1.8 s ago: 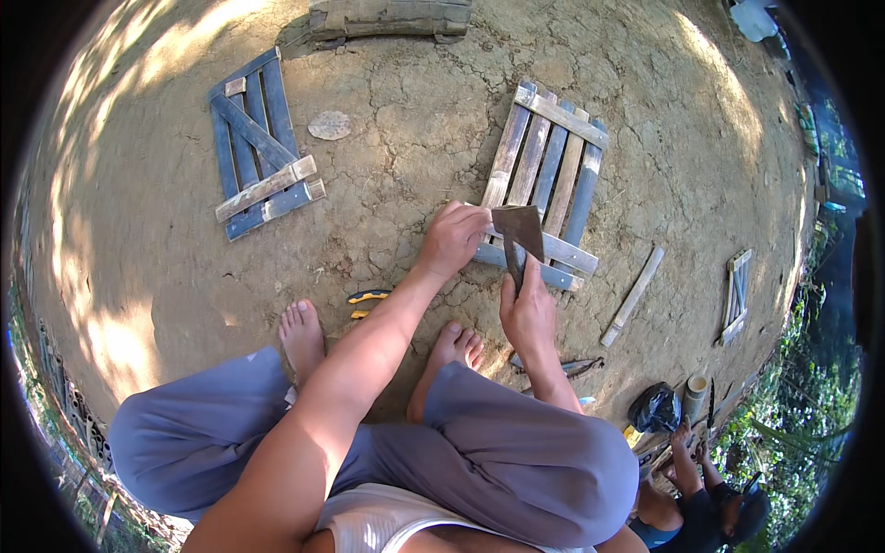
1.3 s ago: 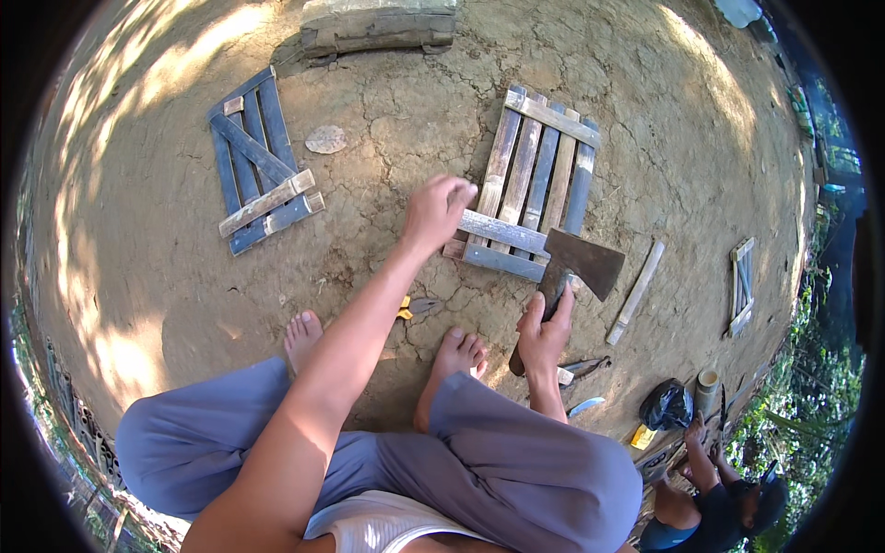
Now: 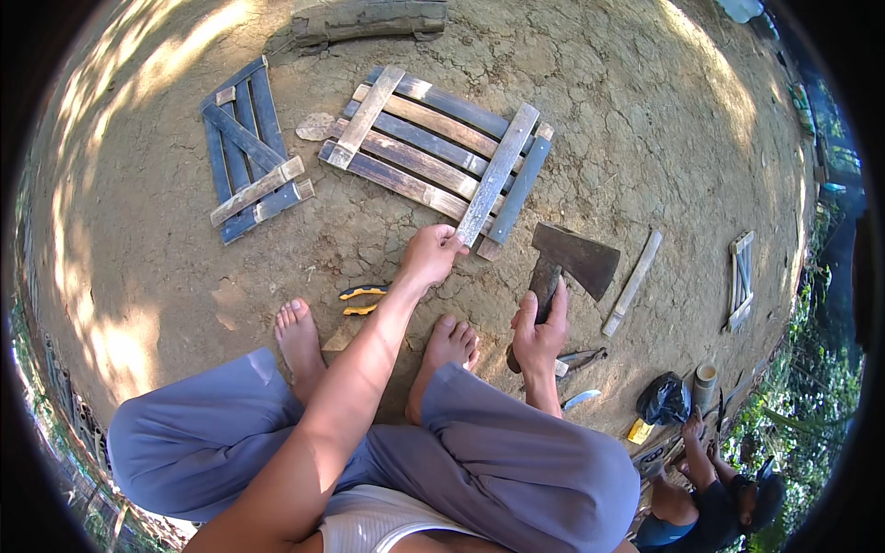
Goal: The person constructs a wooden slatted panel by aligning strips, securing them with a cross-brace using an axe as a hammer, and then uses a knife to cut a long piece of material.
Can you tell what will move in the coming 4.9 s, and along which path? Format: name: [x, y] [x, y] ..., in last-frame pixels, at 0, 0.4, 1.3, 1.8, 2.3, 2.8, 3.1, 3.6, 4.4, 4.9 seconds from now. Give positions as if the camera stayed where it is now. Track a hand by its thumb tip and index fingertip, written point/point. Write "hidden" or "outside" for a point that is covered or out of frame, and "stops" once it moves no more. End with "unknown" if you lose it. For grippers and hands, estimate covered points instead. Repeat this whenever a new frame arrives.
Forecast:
five-slat bamboo panel with crosspieces: [430, 149] [430, 149] [430, 149] [430, 149] [430, 149] [430, 149] [459, 135] [474, 178] [472, 186] [472, 186]
axe with dark handle: [550, 279] [527, 260] [508, 246] [519, 239] [562, 260] [522, 238] [563, 293] [569, 313] [548, 300] [534, 291]
left hand: [462, 236]/[462, 245] [461, 237]/[463, 249] [470, 233]/[470, 248] [467, 229]/[468, 242] [473, 231]/[473, 244] [466, 224]/[464, 234] [464, 177]/[455, 190] [424, 198]/[417, 196] [500, 209]/[500, 190] [489, 206]/[494, 186]
right hand: [531, 295]/[553, 274] [510, 282]/[533, 257] [504, 276]/[515, 252] [509, 260]/[524, 240] [528, 268]/[552, 246] [511, 261]/[535, 228] [541, 304]/[567, 288] [549, 323]/[577, 305] [537, 318]/[553, 294] [523, 307]/[538, 284]

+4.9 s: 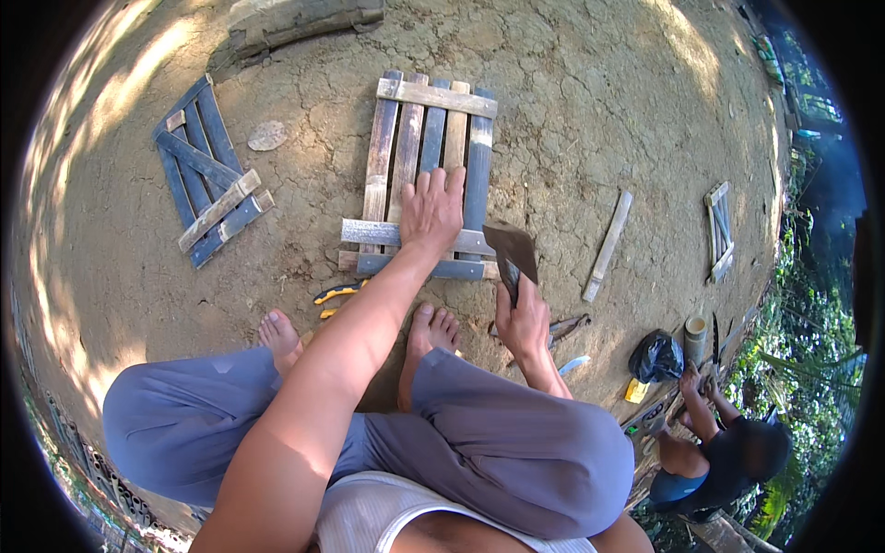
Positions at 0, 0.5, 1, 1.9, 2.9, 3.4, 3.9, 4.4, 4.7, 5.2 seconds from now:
axe with dark handle: [510, 268] [517, 267] [493, 262] [506, 273] [480, 265] [474, 259] [480, 274] [525, 274] [516, 258] [485, 262]
left hand: [455, 188]/[458, 168] [460, 250]/[465, 231] [447, 275]/[456, 251] [430, 235]/[429, 227] [429, 236]/[430, 228] [428, 237]/[428, 233] [374, 191]/[358, 190] [386, 177]/[376, 188] stops
right hand: [501, 285]/[513, 260] [473, 275]/[489, 266] [452, 283]/[465, 275] [471, 290]/[486, 283] [464, 289]/[481, 268] [465, 286]/[483, 269] [461, 299]/[479, 269] [484, 288]/[505, 264] [481, 283]/[507, 255] [464, 285]/[487, 262]

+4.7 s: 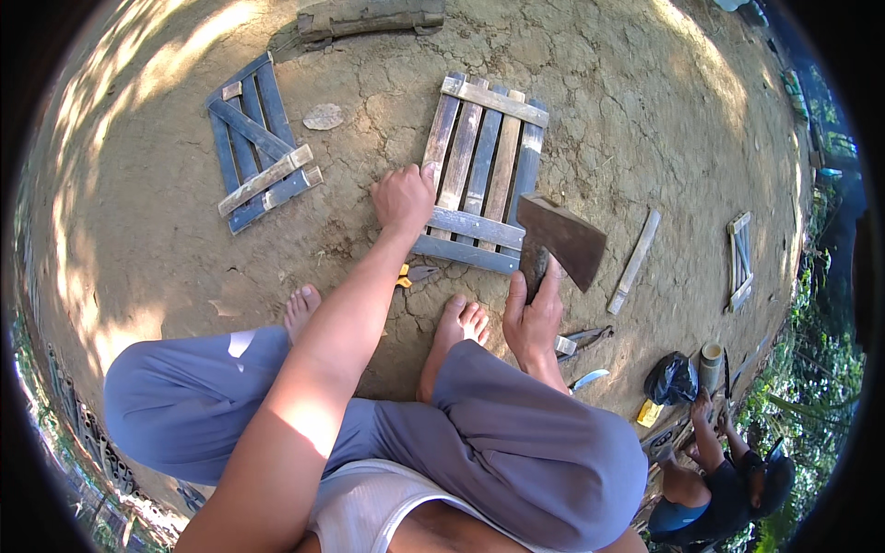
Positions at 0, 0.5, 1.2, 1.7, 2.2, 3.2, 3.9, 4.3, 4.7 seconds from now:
five-slat bamboo panel with crosspieces: [483, 169] [483, 169] [483, 169] [483, 169] [543, 91] [463, 130] [440, 155] stops
axe with dark handle: [550, 254] [519, 259] [494, 237] [491, 244] [580, 307] [567, 301] [557, 290] [575, 205] [558, 191]
left hand: [428, 168]/[416, 179] [432, 167]/[420, 180] [430, 170]/[419, 182] [434, 169]/[421, 180] [501, 92]/[482, 85] [422, 137]/[416, 129] [394, 126]/[408, 113] [482, 160]/[463, 127] [480, 162]/[459, 128]
right hand: [515, 276]/[542, 251] [498, 279]/[521, 259] [492, 271]/[509, 253] [489, 277]/[504, 255] [564, 311]/[570, 305] [550, 306]/[554, 298] [543, 300]/[548, 290] [567, 218]/[580, 202] [552, 197]/[569, 183]

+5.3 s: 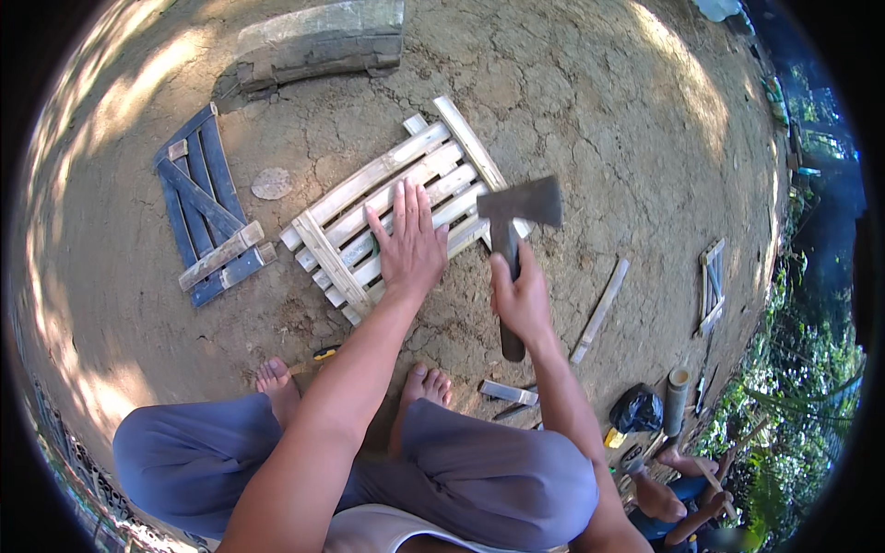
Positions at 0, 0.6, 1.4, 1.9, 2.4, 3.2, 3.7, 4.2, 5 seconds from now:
five-slat bamboo panel with crosspieces: [401, 207] [401, 207] [401, 207] [401, 207] [401, 207] [401, 207] [401, 207] [486, 140] [566, 154]
axe with dark handle: [507, 246] [497, 200] [433, 151] [482, 136] [610, 224] [513, 110] [579, 234] [586, 286] [586, 286]
right hand: [496, 258]/[506, 242] [486, 223]/[508, 191] [443, 172]/[453, 136] [481, 153]/[496, 127] [595, 223]/[598, 219] [497, 137]/[521, 116] [568, 241]/[579, 235] [665, 218]/[638, 196] [617, 252]/[613, 231]

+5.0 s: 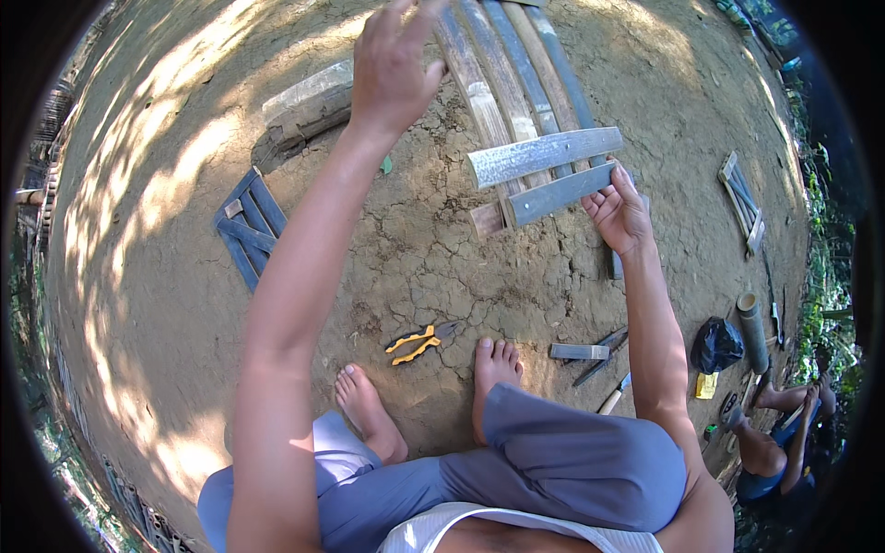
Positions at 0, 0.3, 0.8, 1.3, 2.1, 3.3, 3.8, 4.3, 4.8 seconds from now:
five-slat bamboo panel with crosspieces: [523, 104] [482, 164] [466, 214] [466, 149] outside [209, 148] [274, 251] stops
left hand: [447, 35]/[449, 1] [430, 147]/[423, 155] [411, 210]/[416, 211] [410, 156]/[409, 147] [192, 26]/[204, 12] [160, 170]/[171, 160] [249, 279]/[252, 270] [251, 304]/[266, 304] [236, 313]/[257, 309]
right hand: [613, 171]/[605, 161] [552, 237]/[565, 227] [550, 236]/[546, 243] [527, 176]/[525, 172] outside [269, 81]/[273, 81] [299, 228]/[297, 217] [333, 222]/[341, 221] [364, 207]/[361, 213]

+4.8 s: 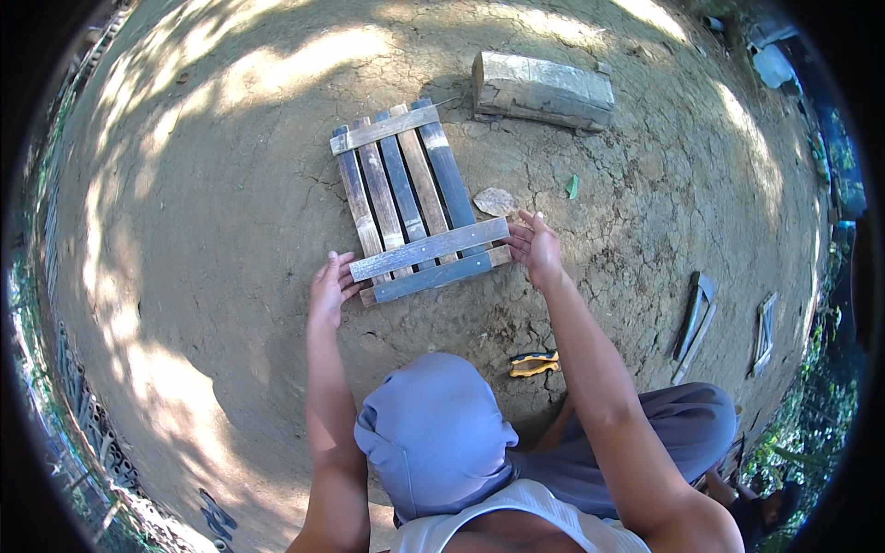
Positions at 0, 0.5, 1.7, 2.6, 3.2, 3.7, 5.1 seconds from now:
five-slat bamboo panel with crosspieces: [411, 199] [403, 197] [394, 122] [715, 49] [578, 226] [533, 108] [555, 84]
left hand: [331, 252]/[352, 256] [327, 280]/[356, 281] [303, 164]/[322, 161] outside [553, 191]/[550, 196] [490, 81]/[493, 90] [543, 126]/[547, 80]
right hand: [533, 214]/[516, 213] [507, 227]/[499, 217] [538, 178]/[520, 166] [766, 191]/[753, 164] [654, 419]/[663, 410] [611, 433]/[626, 425] [625, 439]/[636, 435]

